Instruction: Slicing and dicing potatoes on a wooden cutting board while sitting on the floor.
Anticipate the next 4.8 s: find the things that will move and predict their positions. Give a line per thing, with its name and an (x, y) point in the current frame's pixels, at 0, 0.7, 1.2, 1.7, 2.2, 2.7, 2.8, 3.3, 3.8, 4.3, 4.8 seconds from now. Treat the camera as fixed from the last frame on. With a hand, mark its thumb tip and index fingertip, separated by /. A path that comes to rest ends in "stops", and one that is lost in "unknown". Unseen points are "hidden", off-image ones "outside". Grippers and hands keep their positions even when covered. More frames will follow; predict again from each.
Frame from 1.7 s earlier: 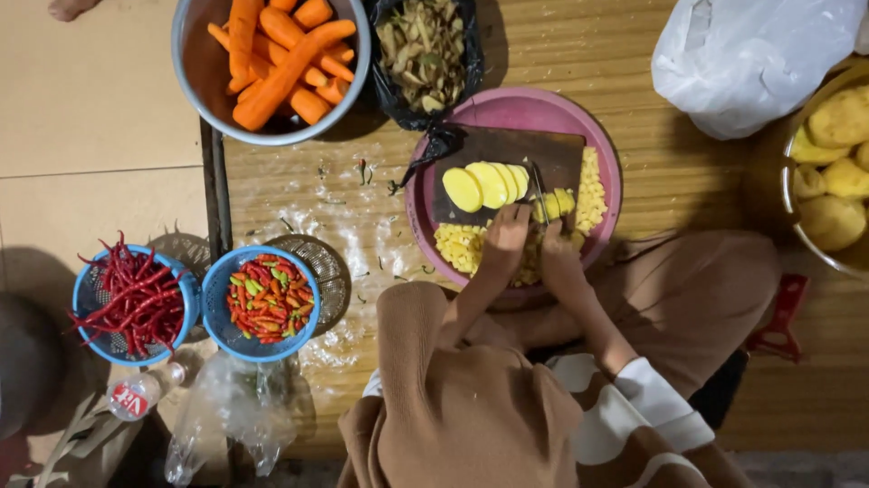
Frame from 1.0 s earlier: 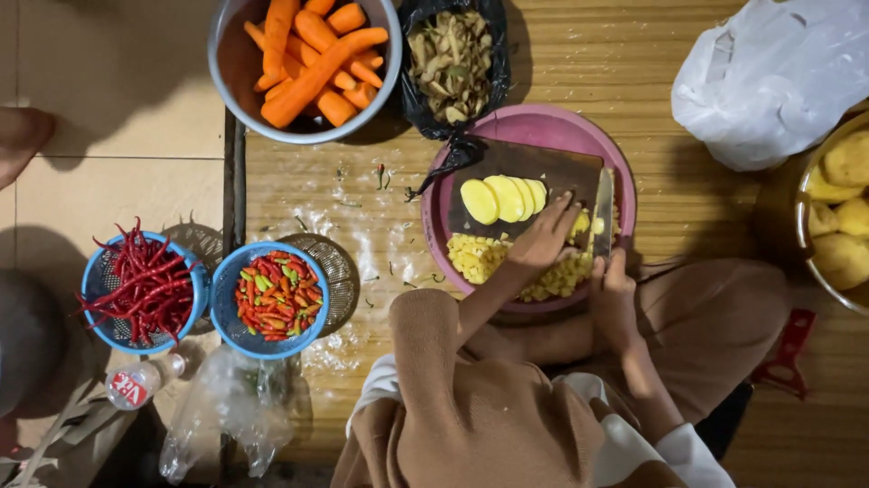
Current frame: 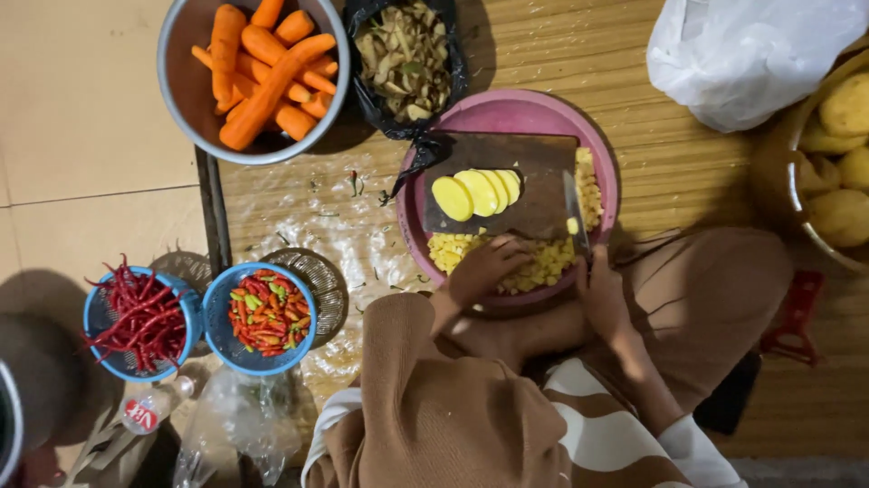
kitchen knife: (576, 220) (542, 239) (566, 230) (554, 232) (502, 226) (503, 225) (506, 228) (469, 215) (499, 218) (508, 221) (502, 204)
small stack of potato slices: (506, 186) (506, 186) (506, 186) (503, 187) (523, 169) stops
oval potato slice: (452, 198) (452, 198) (456, 193) (471, 190) (458, 209) (444, 205) (446, 206) (434, 205) (445, 211) (469, 209) (474, 198)
thick stack of potato slices: (479, 192) (479, 192) (480, 192) (486, 189) (463, 211) (434, 224) (436, 226) (448, 217) (450, 214) (474, 211) (480, 202)
left hand: (514, 266)/(531, 257) (521, 281)/(510, 250) (503, 215)/(466, 166) (516, 202)/(496, 168) (480, 212)/(456, 187) (446, 251)/(432, 187) (433, 252)/(431, 182) (433, 237)/(416, 194) (458, 236)/(431, 186) (483, 234)/(453, 185) (476, 209)/(453, 184)
right hand: (578, 262)/(586, 260) (551, 281)/(559, 267) (566, 270)/(577, 268) (559, 269)/(567, 270) (527, 271)/(531, 258) (520, 262)/(528, 246) (523, 263)/(528, 246) (498, 259)/(493, 236) (516, 258)/(518, 236) (525, 253)/(528, 235) (523, 242)/(527, 224)

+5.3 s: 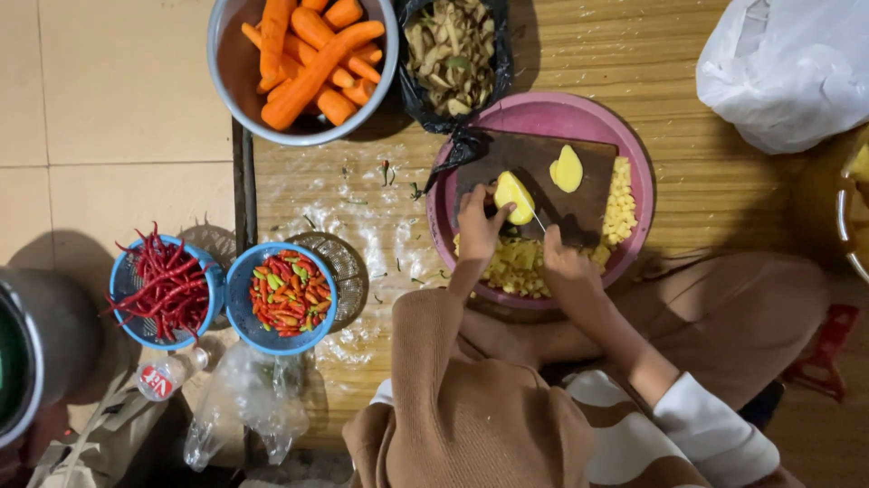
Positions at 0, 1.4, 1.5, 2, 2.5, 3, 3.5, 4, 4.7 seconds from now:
kitchen knife: (534, 214) (559, 213) (556, 216) (551, 195) (557, 213) (549, 205) (543, 200) (550, 219) (542, 209)
oval potato slice: (512, 197) (499, 193) (478, 193) (462, 194) stops
thick stack of potato slices: (517, 201) (520, 198) (516, 200) (517, 199) (532, 210) (534, 207) (535, 212) stops
left hand: (515, 208)/(495, 196) (520, 216)/(484, 192) (495, 209)/(462, 185) (509, 209)/(492, 192) (524, 215)/(513, 200) (525, 217)/(512, 205) stops
right hand: (560, 256)/(553, 229) (571, 249)/(580, 233) (571, 252)/(580, 235) (566, 241)/(570, 224) (575, 261)/(577, 236) (565, 248)/(574, 227) (558, 244)/(563, 217) (567, 272)/(571, 242) (571, 251)/(563, 223)

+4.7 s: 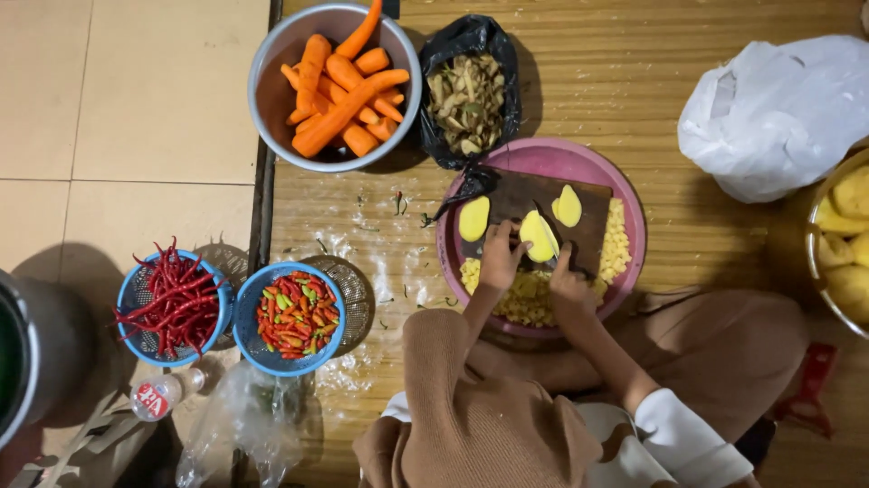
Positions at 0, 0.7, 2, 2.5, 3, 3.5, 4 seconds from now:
kitchen knife: (550, 230) (545, 230) (596, 257) (590, 261) (581, 259) (607, 257) (613, 268)
left hand: (530, 241)/(518, 231) (528, 241)/(515, 230) (546, 253)/(515, 223) (531, 236)/(512, 222) (504, 243)/(495, 218) (548, 239)/(553, 236) (565, 257)/(574, 253)
right hand: (575, 270)/(569, 244) (568, 271)/(560, 239) (603, 297)/(606, 285) (598, 304)/(607, 289) (591, 302)/(597, 286) (611, 298)/(614, 284) (617, 309)/(621, 298)

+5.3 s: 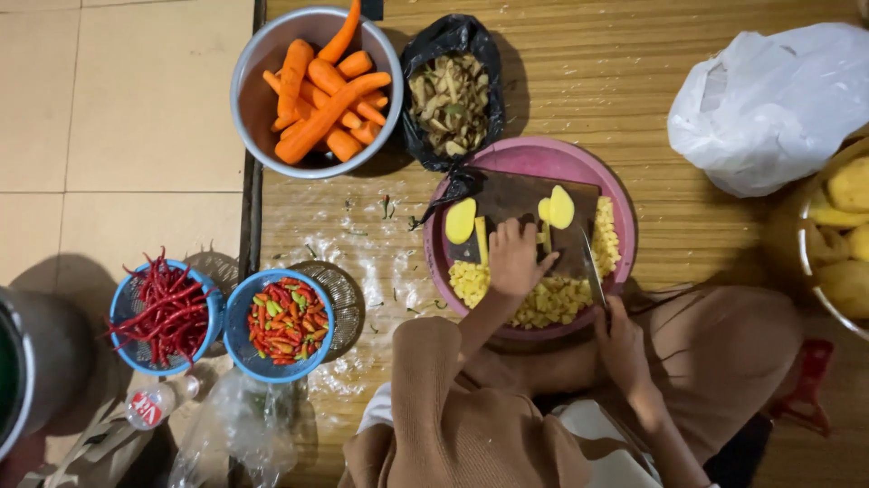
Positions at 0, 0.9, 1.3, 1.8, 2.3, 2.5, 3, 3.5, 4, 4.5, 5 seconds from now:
kitchen knife: (593, 271) (581, 281) (575, 274) (563, 273) (548, 267) (575, 264) (560, 270) (593, 258) (561, 246) stops
left hand: (550, 253)/(532, 234) (540, 266)/(541, 254) (543, 265)/(541, 254) (534, 253)/(533, 248) (520, 249)/(521, 231) (524, 252)/(525, 229) (525, 250)/(527, 234) (560, 240)/(556, 247) (549, 248)/(542, 238) stops
right hand: (597, 312)/(602, 298) (597, 347)/(592, 294) (590, 336)/(587, 291) (581, 332)/(569, 288) (570, 324)/(559, 287) (580, 318)/(575, 280) (571, 318)/(568, 277) (597, 306)/(597, 259) (582, 306)/(570, 259) (583, 308)/(590, 283) (575, 301)/(583, 276)

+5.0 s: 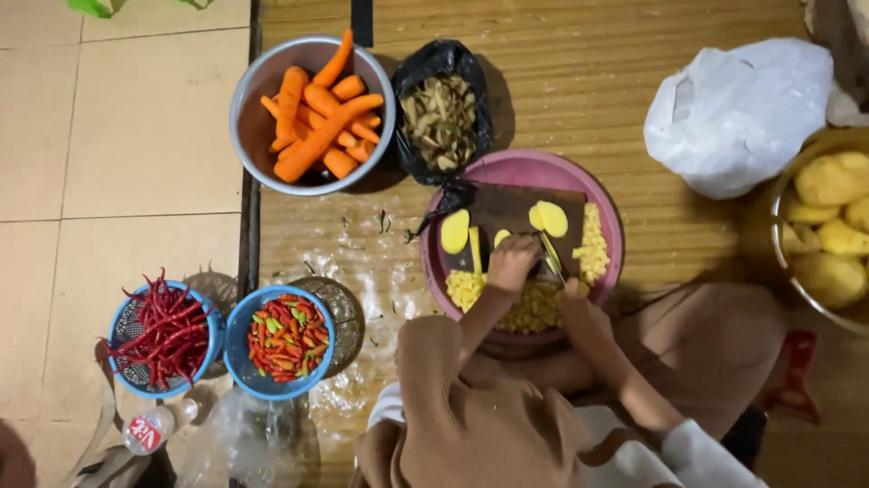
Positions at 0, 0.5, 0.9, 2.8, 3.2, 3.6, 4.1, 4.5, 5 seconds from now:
kitchen knife: (553, 259) (586, 287) (573, 286) (538, 279) (546, 276) (545, 274) (557, 266) (553, 260) (570, 272)
thick stack of potato slices: (502, 239) (502, 239) (502, 239) (502, 239) (509, 249) (509, 240) (522, 256) stops
left hand: (542, 255)/(536, 251) (546, 262)/(544, 249) (550, 271)/(540, 256) (516, 253)/(516, 267) (526, 272)/(506, 243) (514, 258)/(502, 235) (502, 249)/(510, 244) (535, 249)/(537, 240) (539, 270)/(509, 232)
right hand: (568, 308)/(575, 284) (598, 332)/(609, 327) (585, 338)/(589, 321) (562, 335)/(564, 304) (570, 327)/(566, 315) (558, 326)/(563, 309) (568, 307)/(576, 301) (560, 301)/(566, 290) (581, 316)/(586, 305)

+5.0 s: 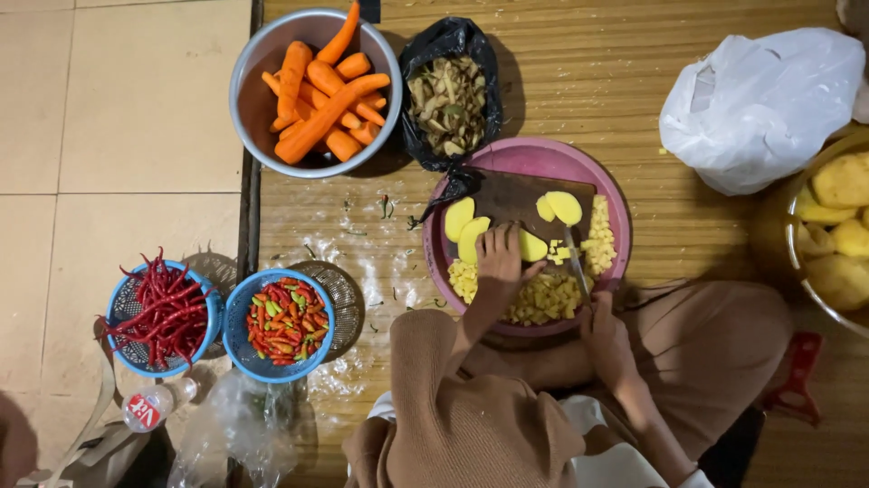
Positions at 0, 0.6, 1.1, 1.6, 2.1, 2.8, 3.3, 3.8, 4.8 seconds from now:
kitchen knife: (577, 266) (559, 268) (550, 266) (530, 227) (527, 253) (522, 227) (524, 251) (532, 241) (513, 218)
thick stack of potato slices: (528, 245) (516, 247) (521, 232) (519, 235) (520, 233) (513, 234) (512, 230) (509, 233) (511, 238)
left hand: (545, 262)/(515, 222) (512, 243)/(506, 238) (519, 242)/(513, 223) (511, 241)/(506, 235) (510, 238)/(504, 235) (515, 238)/(502, 240) (511, 239)/(501, 235) (507, 235)/(501, 232) (508, 238)/(499, 244)
right hand: (587, 311)/(593, 300) (570, 310)/(575, 298) (564, 308)/(566, 294) (544, 274)/(544, 252) (541, 295)/(541, 267) (540, 277)/(538, 252) (536, 298)/(542, 269) (550, 291)/(547, 266) (530, 276)/(530, 246)

